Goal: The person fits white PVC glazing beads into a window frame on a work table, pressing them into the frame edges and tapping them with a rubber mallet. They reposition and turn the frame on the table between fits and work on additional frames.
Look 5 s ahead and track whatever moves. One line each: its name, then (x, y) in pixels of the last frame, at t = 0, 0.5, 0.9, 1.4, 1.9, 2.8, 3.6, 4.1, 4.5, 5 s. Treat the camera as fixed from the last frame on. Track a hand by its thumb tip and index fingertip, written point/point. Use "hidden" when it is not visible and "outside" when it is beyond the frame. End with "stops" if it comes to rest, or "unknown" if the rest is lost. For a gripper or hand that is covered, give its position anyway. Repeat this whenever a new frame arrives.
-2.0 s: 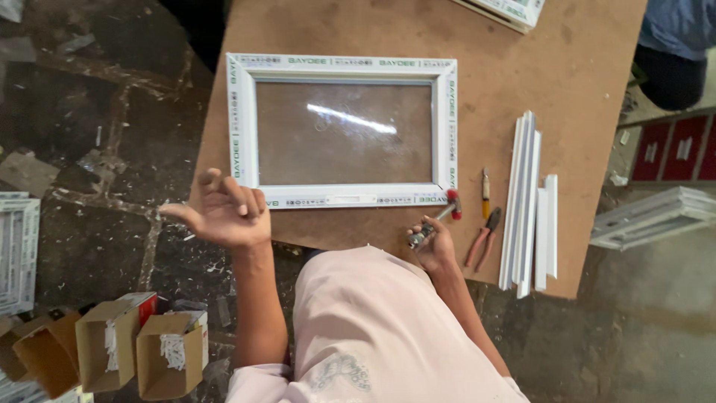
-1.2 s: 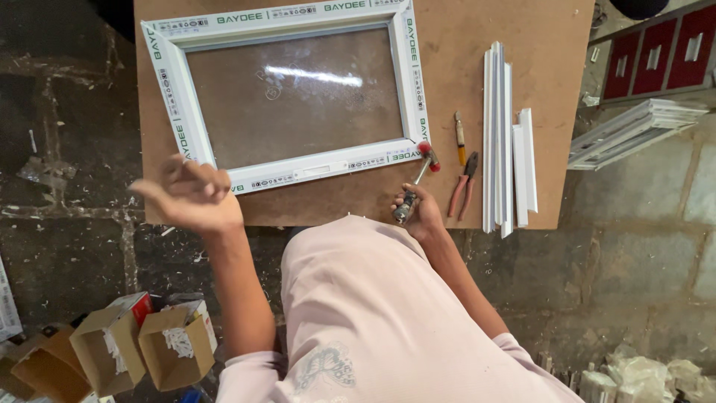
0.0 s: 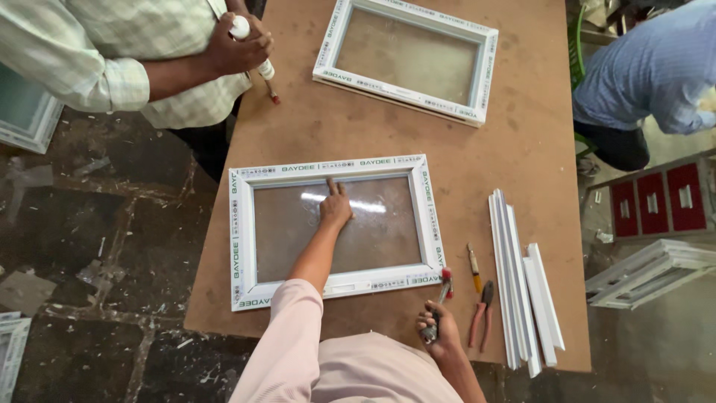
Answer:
red-headed rubber mallet: (439, 303) (438, 301) (437, 300) (439, 298) (439, 296) (438, 295) (433, 291) (435, 297) (442, 296) (479, 255)
left hand: (360, 215)/(339, 171) (359, 216)/(339, 168) (359, 220)/(339, 170) (358, 222)/(339, 168) (359, 222)/(340, 168) (357, 218)/(339, 170) (352, 255)/(334, 237) (319, 256)/(301, 242) (289, 258)/(269, 244) (268, 285)/(233, 279)
right hand: (429, 299)/(429, 304) (428, 297)/(429, 302) (426, 296)/(428, 301) (428, 292)/(429, 298) (424, 289)/(426, 295) (425, 289)/(426, 296) (423, 281)/(422, 283) (426, 290)/(422, 293) (434, 288)/(433, 293) (468, 256)/(466, 259)

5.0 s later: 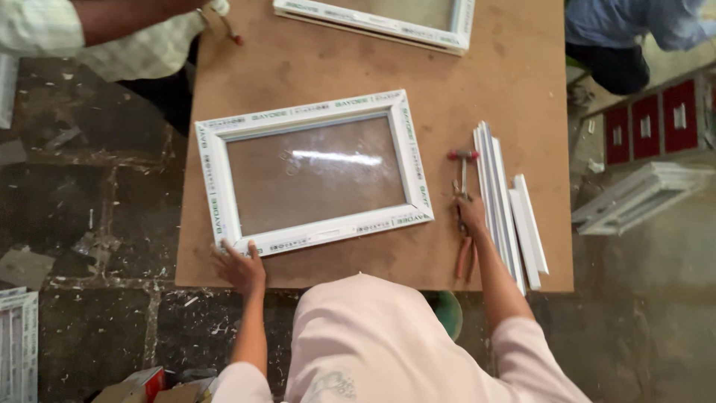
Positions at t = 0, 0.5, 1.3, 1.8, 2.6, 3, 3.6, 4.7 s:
white PVC window frame with glass: (313, 174) (315, 179) (381, 169) (343, 170) (333, 173) (333, 174) (318, 179) (347, 171)
left hand: (252, 235)/(216, 232) (247, 242)/(246, 240) (343, 190)/(305, 164) (255, 213)/(244, 228) (362, 299)/(341, 255) (351, 290)/(343, 258) (245, 267)/(256, 243) (333, 231)/(332, 216)
right hand: (452, 190)/(450, 193) (388, 177)/(405, 187) (355, 262)/(348, 263) (323, 253)/(316, 251) (384, 226)/(371, 197) (377, 231)/(370, 207) (310, 253)/(315, 235) (481, 247)/(504, 245)

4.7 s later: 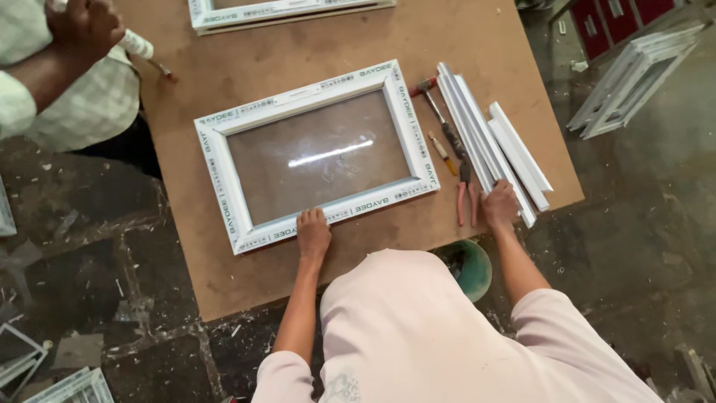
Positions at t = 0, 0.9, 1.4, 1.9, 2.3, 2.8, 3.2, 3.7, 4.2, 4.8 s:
white PVC window frame with glass: (318, 158) (313, 156) (313, 156) (313, 156) (313, 156) (313, 156) (313, 156) (309, 160) (311, 158) (331, 188)
long white PVC glazing bead: (472, 137) (410, 142) (366, 171) (342, 173) (331, 181) (331, 182) (329, 186) (330, 201) (330, 204) (362, 209)
left hand: (329, 221)/(322, 207) (393, 185)/(388, 185) (307, 208)/(320, 222) (297, 212)/(286, 200) (278, 215)/(274, 207) (268, 223)/(273, 207) (316, 200)/(309, 186) (324, 211)/(320, 197) (244, 215)/(216, 218) (302, 291)/(298, 304)
right hand: (477, 185)/(499, 174) (398, 188)/(406, 169) (389, 162)/(378, 141) (362, 166)/(352, 156) (348, 172)/(343, 165) (371, 162)/(370, 147) (378, 162)/(372, 148) (384, 177)/(382, 164) (387, 178)/(387, 164) (385, 165)/(382, 151)

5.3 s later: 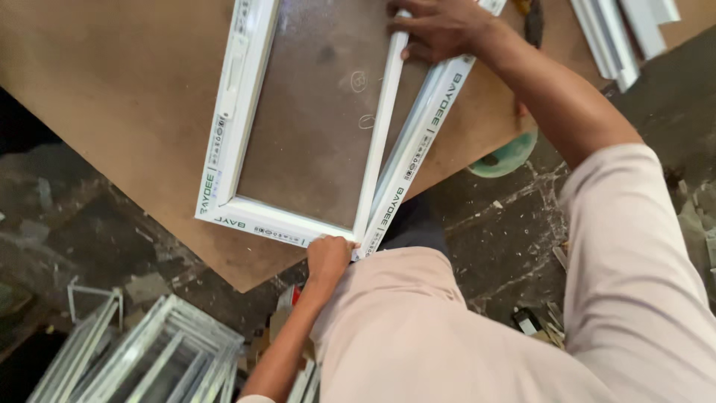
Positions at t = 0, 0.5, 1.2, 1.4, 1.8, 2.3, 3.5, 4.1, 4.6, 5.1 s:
white PVC window frame with glass: (336, 95) (330, 115) (271, 68) stops
long white PVC glazing bead: (380, 125) (383, 125) (386, 124) (393, 125) (388, 131) (390, 132) (401, 133) (407, 109) (390, 99) (330, 108)
left hand: (352, 247)/(346, 250) (357, 249)/(345, 255) (374, 173)/(367, 169) (378, 174)/(374, 168) (376, 176)/(370, 170) (377, 163)/(373, 155) (389, 160)/(392, 154) (411, 180)/(417, 145) (387, 171)/(385, 118) (384, 116)/(341, 88)

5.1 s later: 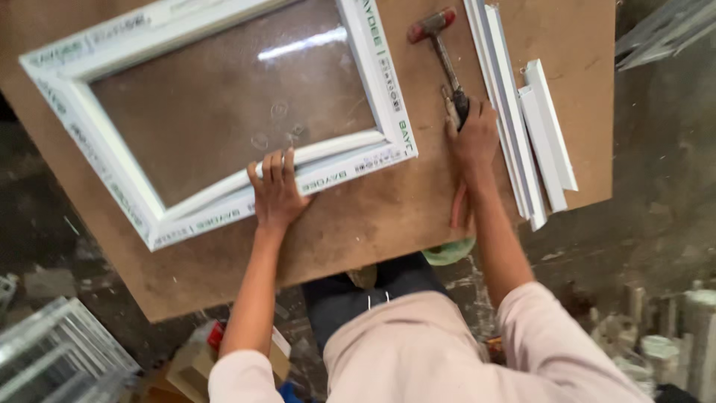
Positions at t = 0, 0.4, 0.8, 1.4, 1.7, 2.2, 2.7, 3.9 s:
red-headed rubber mallet: (451, 74) (452, 80) (412, 86) (398, 96) (414, 84) (438, 196) (405, 170) (410, 211)
long white PVC glazing bead: (274, 163) (256, 170) (249, 174) (250, 182) (251, 184) (252, 186) (241, 193) (249, 190)
left hand: (325, 184)/(289, 150) (323, 182)/(291, 149) (315, 182)/(294, 149) (311, 188)/(296, 158) (314, 189)/(298, 157) (328, 179)/(299, 165) (328, 182)/(296, 166) (323, 175)/(285, 151)
right hand: (449, 116)/(470, 101) (466, 98)/(468, 106) (455, 108)/(451, 96) (446, 117)/(442, 103) (465, 133)/(465, 103) (456, 219)/(449, 220) (431, 182)/(429, 167) (421, 227)/(421, 199)

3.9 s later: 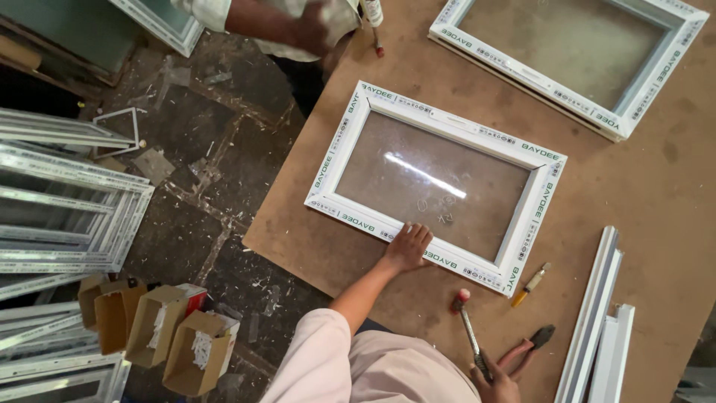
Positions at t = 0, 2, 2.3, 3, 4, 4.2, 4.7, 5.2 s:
red-headed rubber mallet: (473, 341) (458, 345) (458, 339) (465, 326) (459, 330) (460, 327) (463, 325) (457, 335)
right hand: (468, 361)/(480, 342) (459, 375)/(466, 362) (455, 367)/(461, 361) (476, 345)/(476, 336) (463, 351)/(466, 345) (465, 347)/(466, 341) (475, 341)/(475, 339) (467, 356)/(464, 352)

